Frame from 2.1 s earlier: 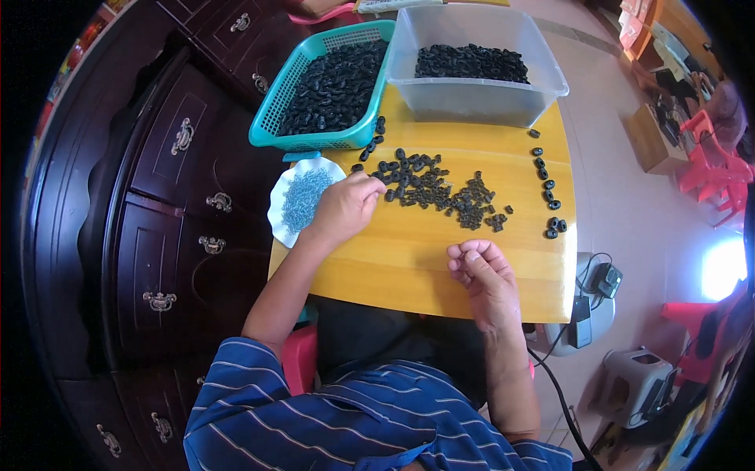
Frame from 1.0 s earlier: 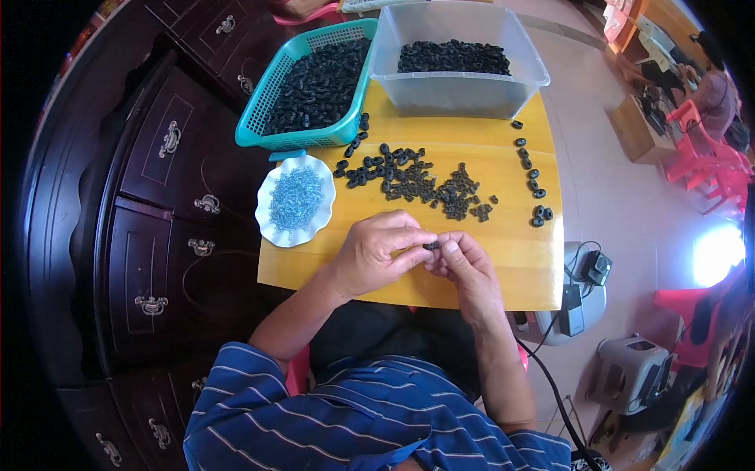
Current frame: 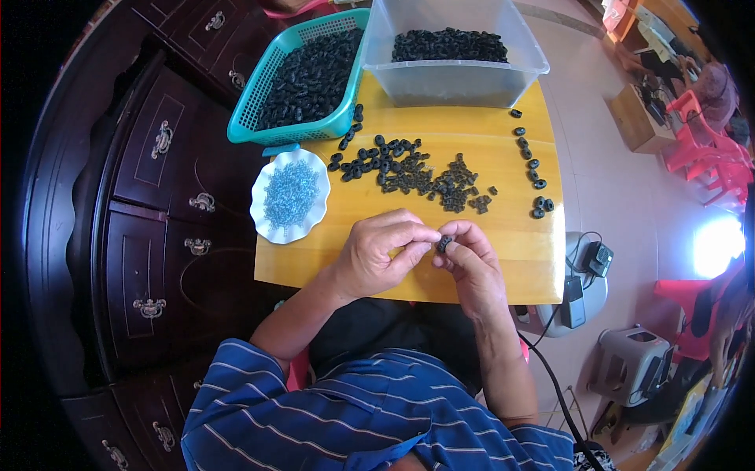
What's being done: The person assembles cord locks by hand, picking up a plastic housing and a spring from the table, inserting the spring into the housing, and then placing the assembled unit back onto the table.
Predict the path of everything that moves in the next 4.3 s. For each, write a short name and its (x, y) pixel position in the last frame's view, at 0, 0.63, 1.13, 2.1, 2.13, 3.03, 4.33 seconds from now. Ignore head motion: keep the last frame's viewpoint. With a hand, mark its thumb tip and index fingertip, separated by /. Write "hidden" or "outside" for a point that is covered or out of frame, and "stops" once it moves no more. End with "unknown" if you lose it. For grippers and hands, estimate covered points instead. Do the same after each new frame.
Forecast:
left hand: (427, 246)/(434, 238) (427, 239)/(435, 230) (421, 237)/(425, 230) (465, 201)/(469, 190) (470, 202)/(474, 190) (476, 205)/(480, 197) (468, 194)/(462, 189)
right hand: (449, 241)/(443, 228) (442, 244)/(436, 232) (435, 247)/(433, 232) (440, 252)/(433, 240) (438, 253)/(431, 241) (439, 250)/(432, 239) (452, 248)/(447, 237)

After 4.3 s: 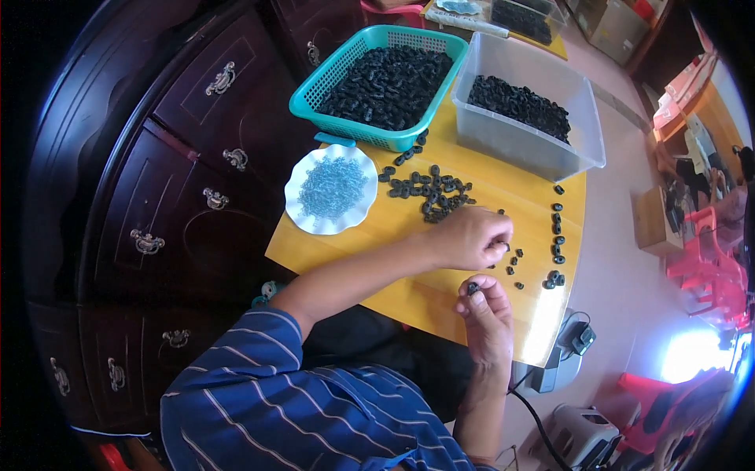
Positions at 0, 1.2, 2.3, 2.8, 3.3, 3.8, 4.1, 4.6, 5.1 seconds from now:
black oval cord lock housing: (473, 287) (459, 289) (457, 287) (463, 287) (458, 288) (466, 277) (474, 280) (469, 284) (450, 271)
small black cord lock plunger: (506, 246) (458, 284) (455, 283) (459, 284) (455, 286) (465, 274) (478, 277) hidden hidden
left hand: (501, 248)/(497, 242) (452, 284)/(455, 280) (450, 287)/(446, 282) (454, 286)/(452, 281) (451, 288)/(448, 282) (463, 284)/(469, 269) (469, 289)/(482, 268) (465, 288)/(477, 275) (462, 293)/(471, 278)
right hand: (476, 292)/(473, 281) (462, 294)/(461, 284) (456, 291)/(458, 286) (462, 293)/(466, 285) (457, 292)/(459, 286) (468, 286)/(467, 277) (477, 284)/(474, 276) (476, 282)/(473, 278) (468, 282)/(464, 276)

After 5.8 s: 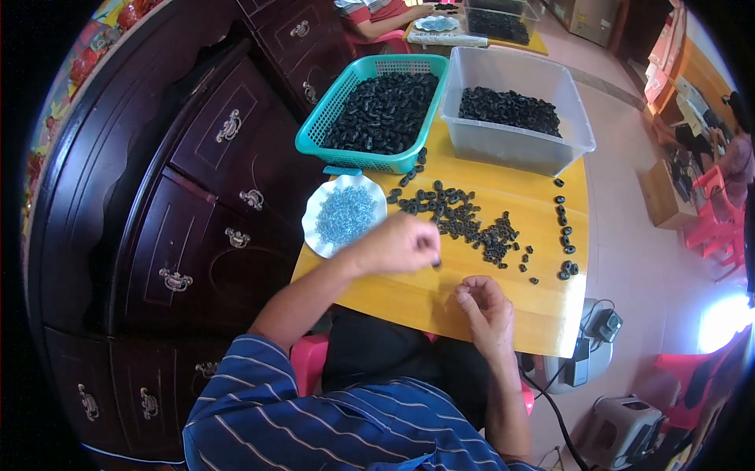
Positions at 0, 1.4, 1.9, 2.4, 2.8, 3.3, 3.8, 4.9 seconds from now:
black oval cord lock housing: hidden hidden hidden hidden (447, 245) (455, 276) (447, 286) (439, 292)
small metal spring: hidden hidden hidden hidden (420, 284) (442, 274) (441, 285) hidden
left hand: (435, 258)/(430, 257) (462, 233)/(458, 228) (417, 289)/(413, 286) (420, 288)/(416, 284) (416, 287)/(412, 284) (436, 275)/(436, 270) (436, 284)/(434, 281) (436, 241)/(436, 233)
right hand: (462, 295)/(465, 288) (463, 296)/(466, 290) (467, 261)/(468, 259) (439, 222)/(444, 217) (447, 249)/(448, 244) (461, 277)/(453, 269) (452, 286)/(444, 278) (446, 292)/(435, 287)

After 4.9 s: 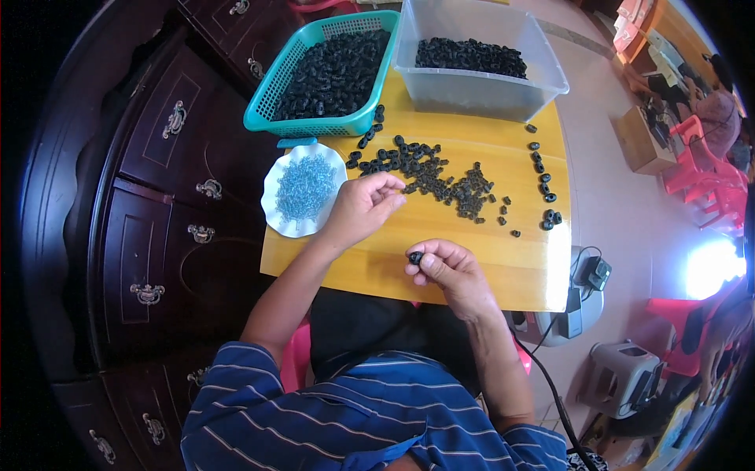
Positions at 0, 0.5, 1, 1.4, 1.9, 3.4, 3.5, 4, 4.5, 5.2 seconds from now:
black oval cord lock housing: (415, 258) (422, 250) (419, 248) (422, 248) (426, 250) (435, 245) (434, 245) (359, 138) hidden hidden
small black cord lock plunger: hidden (405, 189) (405, 234) (417, 243) (423, 249) hidden hidden hidden hidden hidden
left hand: (405, 202)/(404, 193) (404, 192)/(399, 186) (401, 226)/(403, 226) (413, 239)/(415, 237) (422, 247)/(419, 246) (435, 247)/(439, 227) (434, 249)/(438, 230) (359, 150)/(363, 122) (304, 198)/(301, 177) (302, 200)/(301, 189)
right hand: (423, 257)/(411, 252) (431, 250)/(418, 246) (429, 248)/(417, 243) (432, 248)/(419, 244) (430, 248)/(426, 247) (441, 241)/(437, 243) (441, 241)/(436, 242) (433, 243)/(427, 240) (435, 243)/(429, 241) (428, 249)/(422, 247)

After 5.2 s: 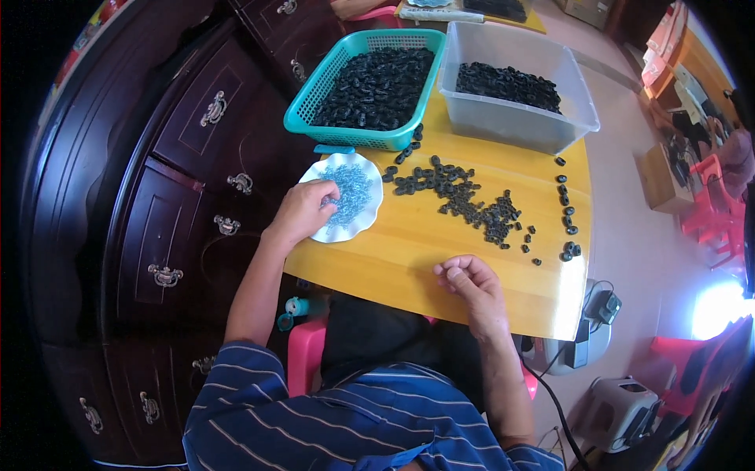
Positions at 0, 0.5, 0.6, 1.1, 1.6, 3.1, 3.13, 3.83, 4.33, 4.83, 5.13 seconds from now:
pinch of small metal springs: (332, 199) (329, 199) (330, 198) (336, 199) (340, 203) (334, 200) (335, 199) (358, 166) (490, 129) (473, 118) (488, 96)
left hand: (333, 207)/(334, 196) (332, 206)/(329, 199) (333, 206)/(330, 199) (335, 206)/(336, 201) (335, 206)/(337, 201) (331, 202)/(334, 196) (331, 202)/(334, 196) (352, 170)/(353, 160) (484, 120)/(488, 112) (468, 121)/(474, 113) (480, 97)/(493, 81)
right hand: (453, 268)/(447, 265) (450, 267)/(443, 266) (451, 267)/(444, 266) (474, 243)/(470, 238) (512, 121)/(514, 94) (512, 108)/(511, 105) (512, 109)/(512, 104) (424, 260)/(421, 255) (427, 266)/(425, 261) stops

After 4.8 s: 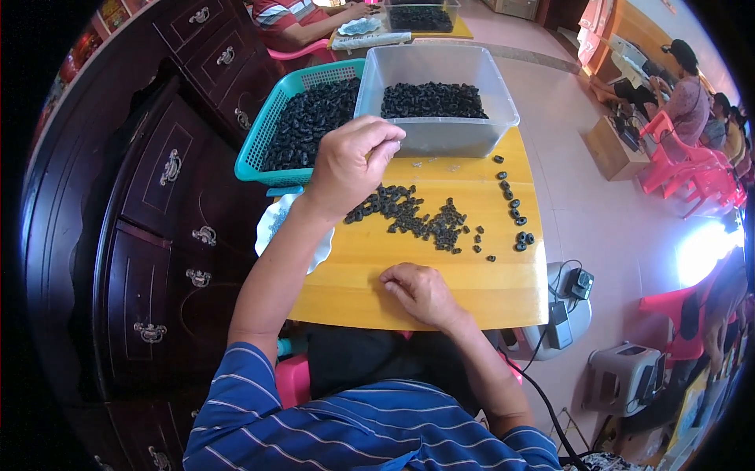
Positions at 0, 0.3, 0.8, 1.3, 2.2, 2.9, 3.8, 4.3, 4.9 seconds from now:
pinch of small metal springs: (400, 140) (394, 121) (428, 161) stops
small metal spring: hidden hidden hidden hidden hidden hidden (399, 187) (380, 210) (400, 256)
left hand: (393, 144)/(397, 136) (382, 127)/(387, 111) (407, 158)/(410, 151) (329, 204)/(328, 198) (426, 172)/(423, 166) (420, 175)/(415, 175) (395, 194)/(396, 179) (380, 215)/(379, 208) (396, 259)/(392, 257)
right hand: (390, 285)/(388, 280) (391, 286)/(389, 279) (390, 287)/(386, 280) (390, 287)/(388, 280) (387, 289)/(385, 281) (388, 289)/(386, 281) (389, 289)/(387, 281) (391, 291)/(388, 283) (424, 207)/(423, 203)

